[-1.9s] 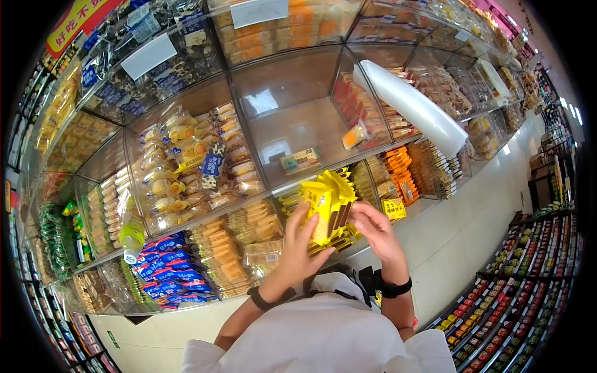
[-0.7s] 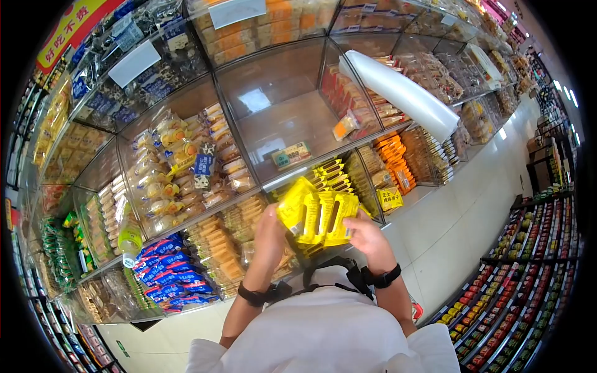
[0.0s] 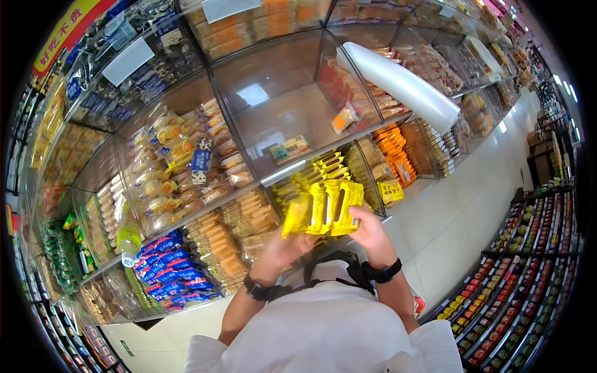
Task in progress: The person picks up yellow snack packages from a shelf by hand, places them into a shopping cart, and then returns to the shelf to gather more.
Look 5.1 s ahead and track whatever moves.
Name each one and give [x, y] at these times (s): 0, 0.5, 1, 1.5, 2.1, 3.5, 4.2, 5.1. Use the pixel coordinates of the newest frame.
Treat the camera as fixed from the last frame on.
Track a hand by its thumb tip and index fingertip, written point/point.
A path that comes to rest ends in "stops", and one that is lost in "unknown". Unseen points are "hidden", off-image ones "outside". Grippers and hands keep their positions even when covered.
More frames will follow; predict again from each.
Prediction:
bunch of yellow snack packages: [326, 209] [339, 212] [404, 196] [369, 202] [343, 214] [318, 204] [320, 206] [319, 209]
left hand: [294, 214]/[311, 215] [312, 223]/[318, 222] [300, 223]/[307, 223] [312, 218]/[318, 216] [325, 231]/[319, 206] [328, 223]/[297, 195] [306, 217]/[293, 198] [295, 206]/[296, 193]
right hand: [349, 210]/[337, 194] [358, 210]/[348, 196] [414, 193]/[411, 190] [384, 206]/[375, 194] [363, 209]/[343, 201] [331, 217]/[310, 208] [335, 213]/[321, 200] [339, 205]/[326, 196]

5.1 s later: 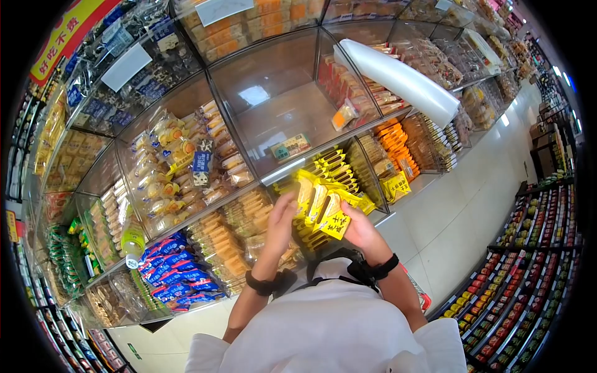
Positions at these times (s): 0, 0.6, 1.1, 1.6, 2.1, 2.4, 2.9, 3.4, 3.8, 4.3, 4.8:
left hand: [296, 204]/[297, 192] [310, 213]/[299, 188] [313, 213]/[303, 190] [316, 214]/[304, 188] [316, 214]/[304, 191] [316, 214]/[305, 192] [313, 214]/[302, 193] [317, 216]/[305, 192] [319, 219]/[306, 193] [319, 219]/[306, 194] [321, 221]/[312, 201]

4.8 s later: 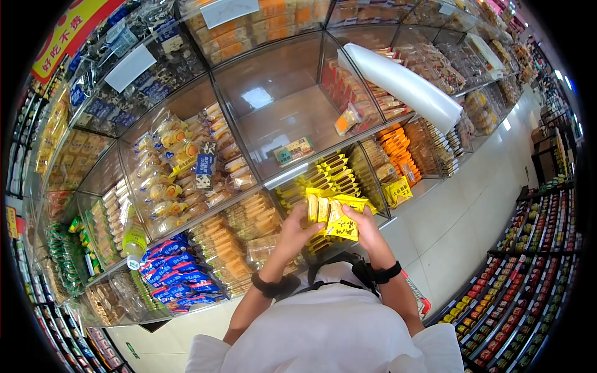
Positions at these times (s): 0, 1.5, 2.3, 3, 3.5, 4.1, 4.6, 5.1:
bunch of yellow snack packages: [331, 214] [329, 232] [332, 214] [330, 240] [352, 242] [398, 303] [390, 318] [385, 326]
left hand: [323, 226]/[314, 205] [327, 241]/[311, 223] [322, 223]/[318, 206] [323, 249]/[314, 231] [321, 239]/[317, 220] [247, 196]/[245, 188] [268, 192]/[264, 172] [267, 186]/[261, 174]
right hand: [343, 207]/[338, 200] [335, 239]/[330, 206] [338, 219]/[340, 196] [333, 253]/[326, 219] [363, 252]/[362, 228] [397, 302]/[402, 294] [381, 315]/[386, 307] [378, 319]/[386, 314]

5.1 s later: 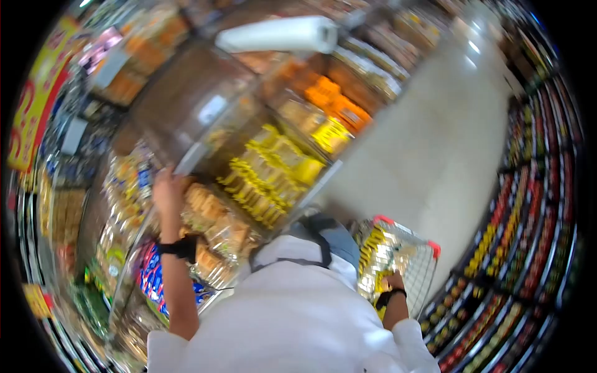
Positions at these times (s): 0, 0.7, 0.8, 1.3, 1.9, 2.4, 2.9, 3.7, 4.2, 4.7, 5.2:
bunch of yellow snack packages: [383, 284] [382, 301] [381, 303] [389, 303] [389, 303] hidden hidden hidden hidden hidden hidden
left hand: [179, 174]/[173, 168] [171, 171]/[162, 164] [170, 170]/[161, 164] [170, 169]/[159, 162] [179, 176]/[172, 169] [177, 177]/[171, 170] [177, 172]/[169, 167] [177, 173]/[169, 167] [179, 169]/[170, 169] [180, 166]/[171, 170] [182, 162]/[170, 172]
right hand: [384, 279]/[393, 271] [379, 292]/[383, 282] [376, 293]/[379, 283] [356, 303]/[357, 295] [374, 306]/[382, 298] [383, 239]/[390, 232] [289, 160]/[289, 147] [279, 188]/[289, 169] [280, 190]/[289, 168] [284, 201]/[286, 166] [300, 184]/[303, 165]

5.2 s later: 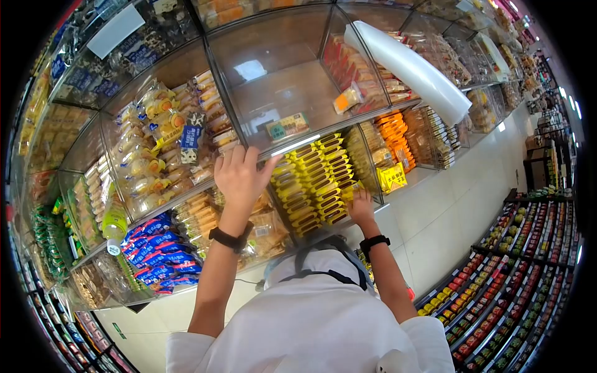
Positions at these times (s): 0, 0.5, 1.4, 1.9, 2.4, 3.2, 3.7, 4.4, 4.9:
small stack of yellow snack packages: [354, 193] [351, 189] [345, 187] [329, 186] [315, 188] [329, 184] [319, 202] [302, 205] [305, 206]
single yellow snack package: hidden hidden hidden hidden hidden hidden [325, 190] [342, 188] [393, 173]
left hand: [276, 155]/[255, 160] [274, 155]/[255, 158] [275, 153]/[255, 158] [276, 152]/[255, 158] [276, 153]/[255, 158] [284, 165]/[246, 143] [329, 214]/[320, 182] [307, 201]/[308, 179] [310, 207]/[309, 187]
right hand: [344, 205]/[354, 189] [351, 197]/[351, 182] [346, 193]/[345, 187] [349, 195]/[326, 171] [327, 184]/[320, 187] [340, 187]/[333, 187] [341, 212]/[332, 201] [359, 194]/[357, 181] [402, 187]/[401, 172]

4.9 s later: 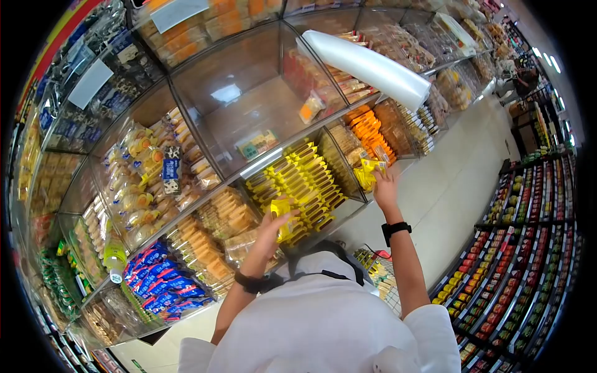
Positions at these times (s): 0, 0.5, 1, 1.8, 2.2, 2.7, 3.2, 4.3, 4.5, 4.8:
small stack of yellow snack packages: [283, 216] [275, 222] [262, 220] [270, 198] [287, 209] [282, 203] [285, 203] [287, 206] [287, 209] [293, 205]
left hand: [287, 216]/[285, 197] [282, 219]/[278, 204] [268, 216]/[264, 204] [261, 186]/[274, 183] [275, 188]/[294, 193] [262, 183]/[283, 184] [261, 185]/[284, 185] [266, 190]/[288, 187] stops
right hand: [381, 181]/[376, 167] [356, 177]/[356, 162] [308, 160]/[305, 152] [326, 194]/[319, 182] [305, 200]/[289, 185] [295, 199]/[293, 185] [293, 201]/[298, 185] [311, 205]/[315, 193] [338, 177]/[334, 171] [308, 195]/[307, 184]

